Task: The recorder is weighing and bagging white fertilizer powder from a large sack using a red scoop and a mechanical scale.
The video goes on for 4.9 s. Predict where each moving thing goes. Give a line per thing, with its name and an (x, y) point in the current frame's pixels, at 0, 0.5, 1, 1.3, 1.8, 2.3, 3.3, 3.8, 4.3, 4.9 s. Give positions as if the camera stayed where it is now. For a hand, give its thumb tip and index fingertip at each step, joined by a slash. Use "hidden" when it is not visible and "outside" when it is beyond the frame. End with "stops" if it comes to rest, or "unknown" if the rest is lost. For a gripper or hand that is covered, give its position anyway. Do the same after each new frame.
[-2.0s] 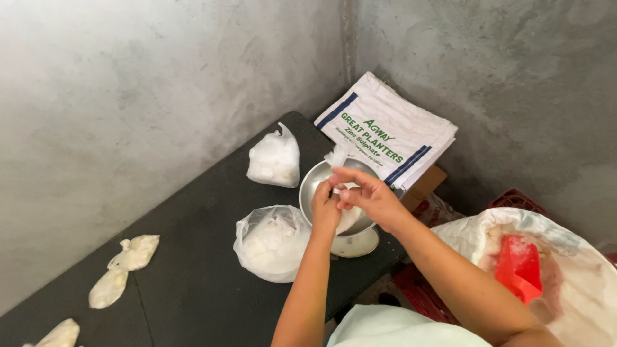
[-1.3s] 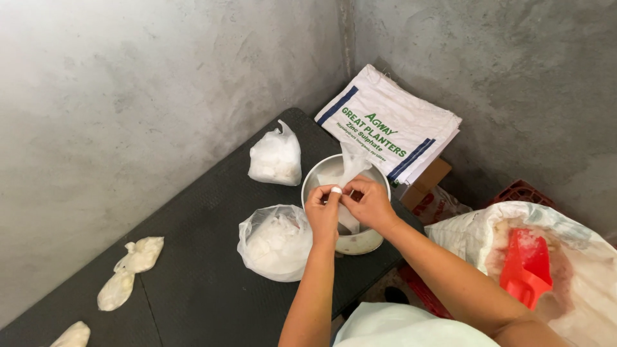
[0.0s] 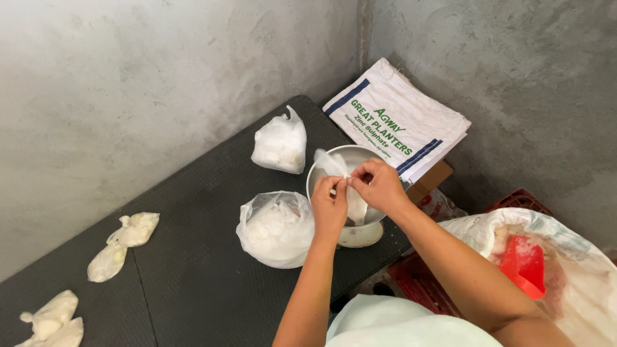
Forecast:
small knotted plastic bag of white powder: (351, 196) (352, 198) (362, 188) (367, 200) (319, 297) outside outside outside outside outside
left hand: (345, 182)/(344, 180) (351, 190)/(344, 183) (365, 204)/(344, 174) (357, 192)/(351, 184) (309, 261)/(294, 261) outside outside outside outside outside
right hand: (350, 181)/(355, 179) (357, 177)/(361, 177) (370, 199)/(372, 159) (372, 183)/(370, 172) (317, 238)/(313, 227) outside outside outside outside outside

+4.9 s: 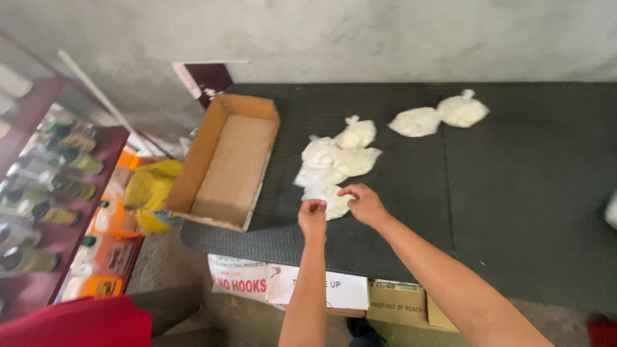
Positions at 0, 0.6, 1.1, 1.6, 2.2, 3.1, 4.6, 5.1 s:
small knotted plastic bag of white powder: (331, 200) (322, 210) hidden hidden hidden hidden hidden hidden
left hand: (324, 202)/(322, 203) (437, 251)/(436, 251) (591, 318)/(587, 315) outside outside outside outside outside
right hand: (352, 202)/(340, 193) (452, 275)/(452, 258) (581, 323)/(596, 311) outside outside outside outside outside

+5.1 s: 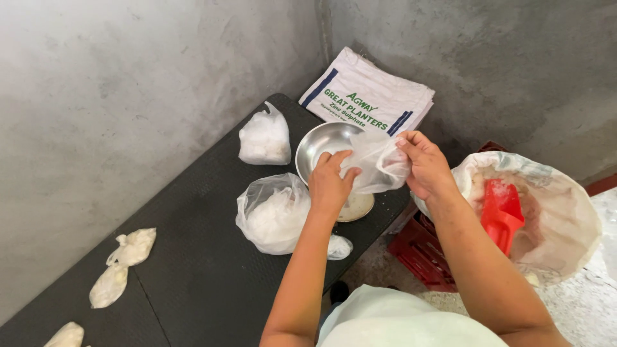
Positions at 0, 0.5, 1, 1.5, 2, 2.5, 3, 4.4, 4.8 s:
thin clear plastic bag: (377, 164) (393, 167) (406, 155) (367, 159) (341, 156) (339, 163) (346, 156) stops
red plastic scoop: (501, 213) (501, 213) (501, 213) (501, 213) (501, 213) (501, 213) (501, 213) (524, 194) (562, 229)
left hand: (362, 171)/(347, 151) (357, 147)/(358, 140) (377, 162)/(376, 139) (341, 176)/(335, 156) (316, 181)/(304, 159) (326, 174)/(311, 165) (355, 169)/(340, 147) (479, 181)/(466, 162) (479, 178)/(471, 170)
right hand: (401, 139)/(399, 140) (427, 152)/(424, 145) (454, 149)/(450, 144) (418, 161)/(407, 142) (384, 158)/(372, 127) (377, 162)/(362, 135) (383, 167)/(382, 136) (552, 212)/(553, 209) (523, 227)/(527, 228)

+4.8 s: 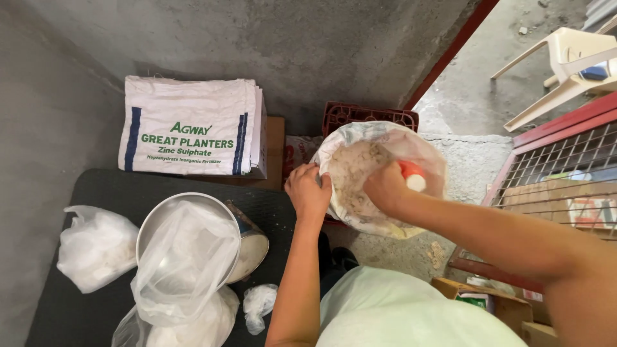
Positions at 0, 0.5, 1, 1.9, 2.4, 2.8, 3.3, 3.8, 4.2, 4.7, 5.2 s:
thin clear plastic bag: (185, 258) (185, 258) (185, 258) (185, 258) (185, 258) (185, 258) (182, 290) (181, 268) stops
red plastic scoop: (409, 173) (394, 172) (395, 196) (374, 192) (415, 207) (324, 309) outside outside (253, 305) (399, 212) (381, 193)
left hand: (328, 174)/(318, 168) (324, 159)/(320, 160) (326, 182)/(322, 186) (345, 206)/(318, 182) (352, 209)/(328, 187) (225, 296)/(198, 289) (170, 316)/(143, 307) (152, 338)/(110, 335) (206, 303)/(173, 294) (325, 228)/(308, 207) (335, 220)/(316, 200)
right hand: (384, 188)/(387, 187) (410, 172)/(412, 175) (401, 199)/(412, 197) (377, 191)/(386, 184) (421, 198)/(427, 184) (338, 237)/(338, 217) (173, 296)/(179, 281) (185, 302)/(193, 286) (304, 248)/(308, 234) (407, 205)/(419, 196) (381, 196)/(390, 188)

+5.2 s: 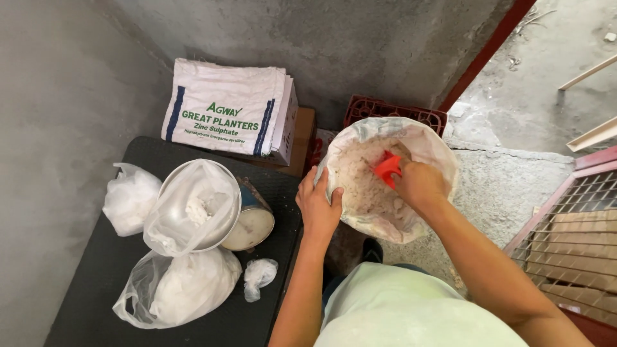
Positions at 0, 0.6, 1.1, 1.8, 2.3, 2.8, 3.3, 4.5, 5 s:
thin clear plastic bag: (193, 209) (193, 209) (193, 209) (193, 209) (183, 219) (195, 212) stops
red plastic scoop: (389, 169) (382, 167) (390, 177) (266, 206) (176, 224) (191, 206) (359, 174) (379, 178) (373, 169)
left hand: (341, 191)/(326, 170) (345, 191)/(331, 171) (344, 190)/(328, 170) (190, 238)/(168, 222) (198, 245)/(166, 232) (180, 243)/(144, 228) (310, 199)/(293, 174) (344, 179)/(328, 154) (343, 178)/(333, 153)
right hand: (392, 178)/(404, 171) (387, 176)/(399, 170) (401, 185)/(413, 181) (288, 206)/(295, 186) (179, 213)/(181, 210) (206, 208)/(216, 193) (375, 177)/(384, 175) (387, 188)/(397, 182) (379, 180)/(390, 176)

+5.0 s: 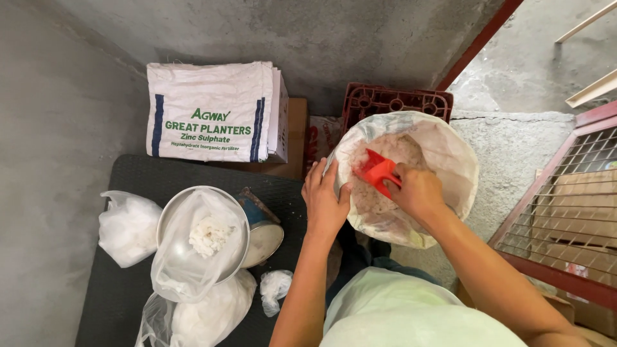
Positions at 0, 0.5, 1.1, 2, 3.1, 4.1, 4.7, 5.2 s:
red plastic scoop: (378, 172) (391, 178) (415, 191) (204, 273) (335, 234) (381, 165) (355, 181) (386, 192)
left hand: (348, 187)/(334, 162) (352, 186)/(338, 162) (347, 212)/(322, 187) (204, 304)/(177, 294) (232, 327)/(207, 318) (342, 203)/(324, 184) (341, 200)/(328, 182) (334, 199)/(318, 180)
right hand: (386, 183)/(396, 177) (401, 190)/(412, 183) (435, 207)/(449, 196) (221, 275)/(228, 259) (355, 245)/(370, 246) (391, 178)/(393, 173) (364, 189)/(370, 180) (401, 203)/(408, 191)

